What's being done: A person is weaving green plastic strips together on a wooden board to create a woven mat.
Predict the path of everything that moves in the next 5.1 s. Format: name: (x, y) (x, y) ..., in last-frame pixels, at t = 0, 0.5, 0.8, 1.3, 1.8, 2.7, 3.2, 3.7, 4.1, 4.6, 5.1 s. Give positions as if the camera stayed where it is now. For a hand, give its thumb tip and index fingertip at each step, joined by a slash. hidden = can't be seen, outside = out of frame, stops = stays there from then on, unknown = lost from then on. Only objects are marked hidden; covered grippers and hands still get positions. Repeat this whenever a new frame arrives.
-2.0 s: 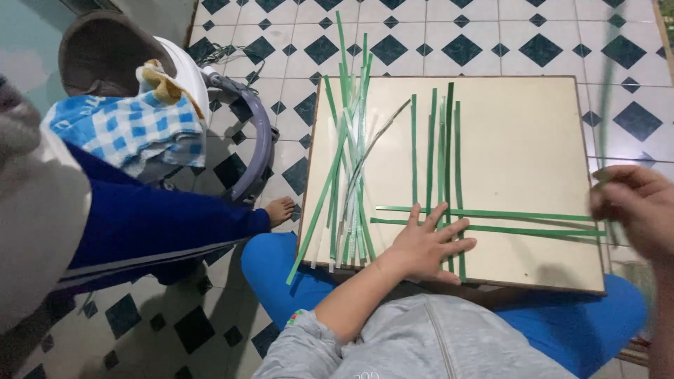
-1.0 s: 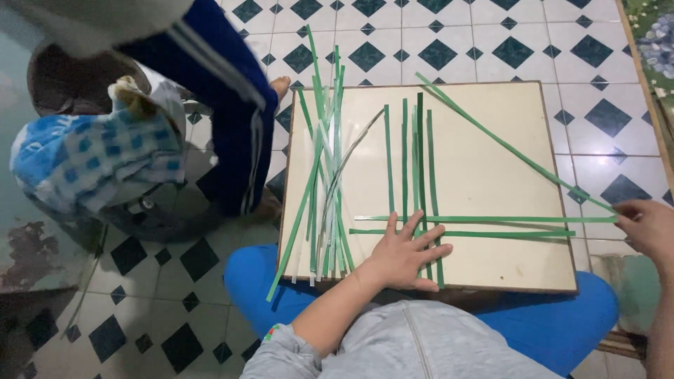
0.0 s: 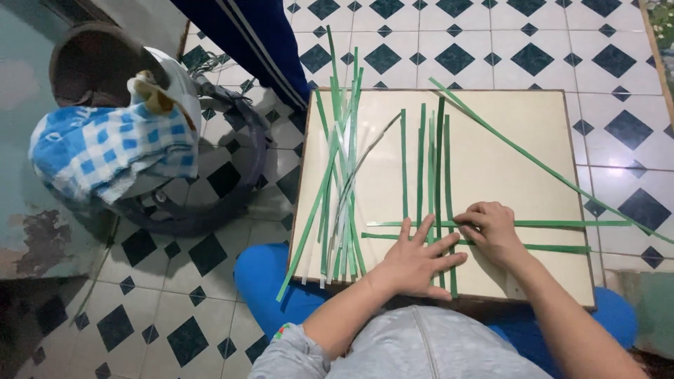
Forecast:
long green plastic strip: (550, 172) (550, 172) (550, 172) (550, 172) (543, 182) (582, 220) (560, 238) (589, 225) (585, 225) (579, 223) (576, 224)
right hand: (460, 227)/(458, 219) (460, 232)/(459, 227) (457, 236)/(458, 231) (481, 183)/(480, 172) (478, 143)/(475, 138) (514, 211)/(512, 213) (491, 222)/(482, 213) (512, 218)/(504, 214) (508, 219)/(500, 215) (502, 219)/(495, 217) (501, 221)/(493, 217)

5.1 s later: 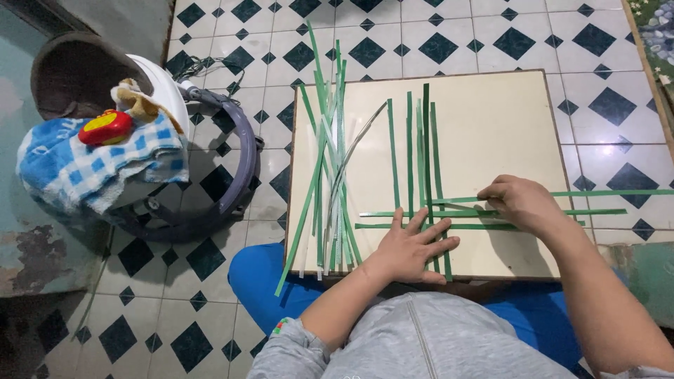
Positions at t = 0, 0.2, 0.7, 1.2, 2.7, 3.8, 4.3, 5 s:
long green plastic strip: (553, 194) (549, 198) (550, 183) (539, 200) (547, 211) (544, 205) stops
right hand: (488, 201)/(480, 198) (478, 205)/(466, 198) (472, 199)/(469, 196) (464, 204)/(461, 199) (463, 204)/(462, 199) (447, 182)/(446, 174) (423, 177)/(428, 163) (437, 203)/(440, 197)

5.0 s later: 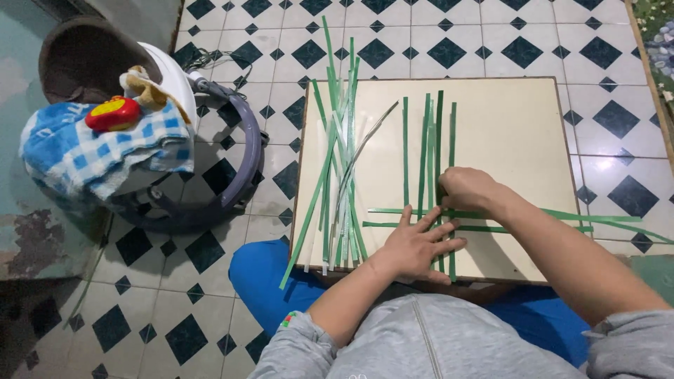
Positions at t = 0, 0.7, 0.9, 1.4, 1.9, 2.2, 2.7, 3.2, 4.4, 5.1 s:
long green plastic strip: (550, 213) (552, 204) (554, 202) (551, 188) (549, 194) (546, 207) (548, 209) (534, 220) (531, 221) (551, 193)
right hand: (446, 204)/(449, 198) (444, 204)/(445, 195) (451, 199)/(450, 190) (443, 188)/(441, 186) (483, 192)/(483, 189) (474, 199)/(473, 198) (460, 194)/(460, 191) (436, 185)/(441, 187) (435, 159)/(432, 157) (496, 187)/(491, 176)

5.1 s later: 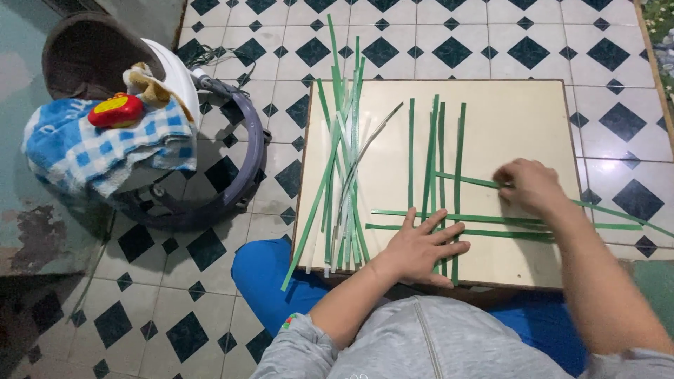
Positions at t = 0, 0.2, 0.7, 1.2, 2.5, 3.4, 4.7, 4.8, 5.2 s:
long green plastic strip: (556, 199) (556, 205) (547, 189) (540, 190) (550, 189) (544, 190) (536, 201) (536, 200) (541, 211)
short green plastic strip: (427, 186) (427, 186) (427, 186) (414, 187) (408, 189) (417, 189) stops
left hand: (452, 287)/(470, 244) (453, 288)/(469, 245) (453, 288)/(468, 246) (452, 289)/(469, 246) (455, 291)/(452, 250) (452, 289)/(464, 247) stops
right hand: (500, 191)/(495, 180) (503, 197)/(499, 189) (453, 186)/(448, 178) (428, 182)/(414, 180) (412, 194)/(409, 181) (483, 184)/(485, 176) (476, 203)/(464, 199) (474, 204)/(463, 201) (473, 212)/(462, 206)

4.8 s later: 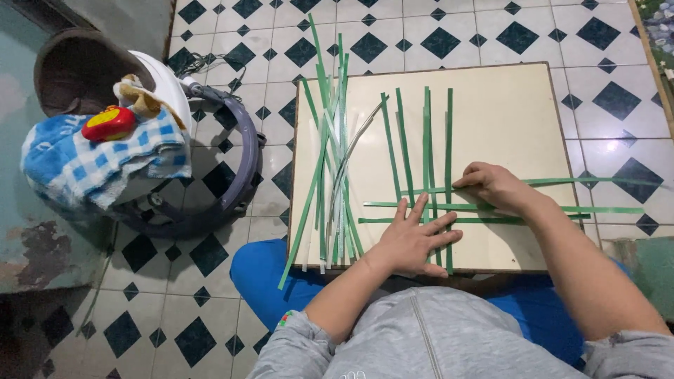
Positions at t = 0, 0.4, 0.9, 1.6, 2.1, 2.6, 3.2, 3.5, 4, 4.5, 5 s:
long green plastic strip: (529, 182) (534, 192) (534, 194) stops
right hand: (468, 190)/(456, 188) (467, 198)/(456, 193) (470, 197)/(460, 194) (473, 199)/(464, 193) (460, 199)/(450, 193) (459, 199)/(447, 192) (442, 195)/(441, 195) (444, 198)/(439, 193) (444, 188)/(443, 184) (431, 184)/(436, 182) (426, 179)/(428, 177)

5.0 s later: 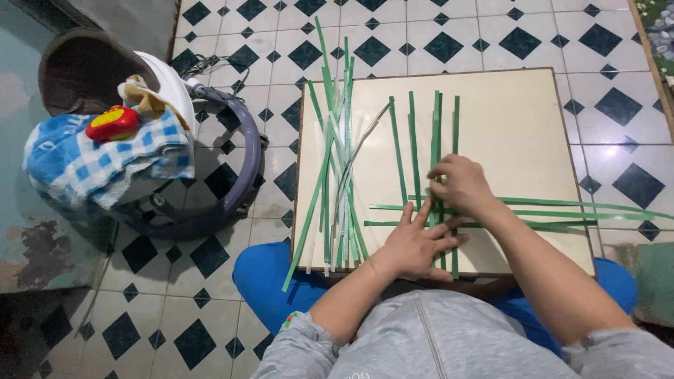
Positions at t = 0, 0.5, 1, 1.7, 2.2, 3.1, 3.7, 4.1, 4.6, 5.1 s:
long green plastic strip: (541, 202) (537, 203) (535, 229) (530, 223) (531, 214) (530, 167) (530, 176) (532, 189) (524, 170) (526, 185)
right hand: (430, 182)/(432, 180) (419, 195)/(418, 192) (427, 193)/(426, 189) (427, 200)/(428, 192) (428, 201)/(427, 191) (426, 172)/(416, 163) (420, 189)/(412, 181) (418, 183)/(421, 184) (413, 186)/(409, 179) (488, 181)/(481, 177)

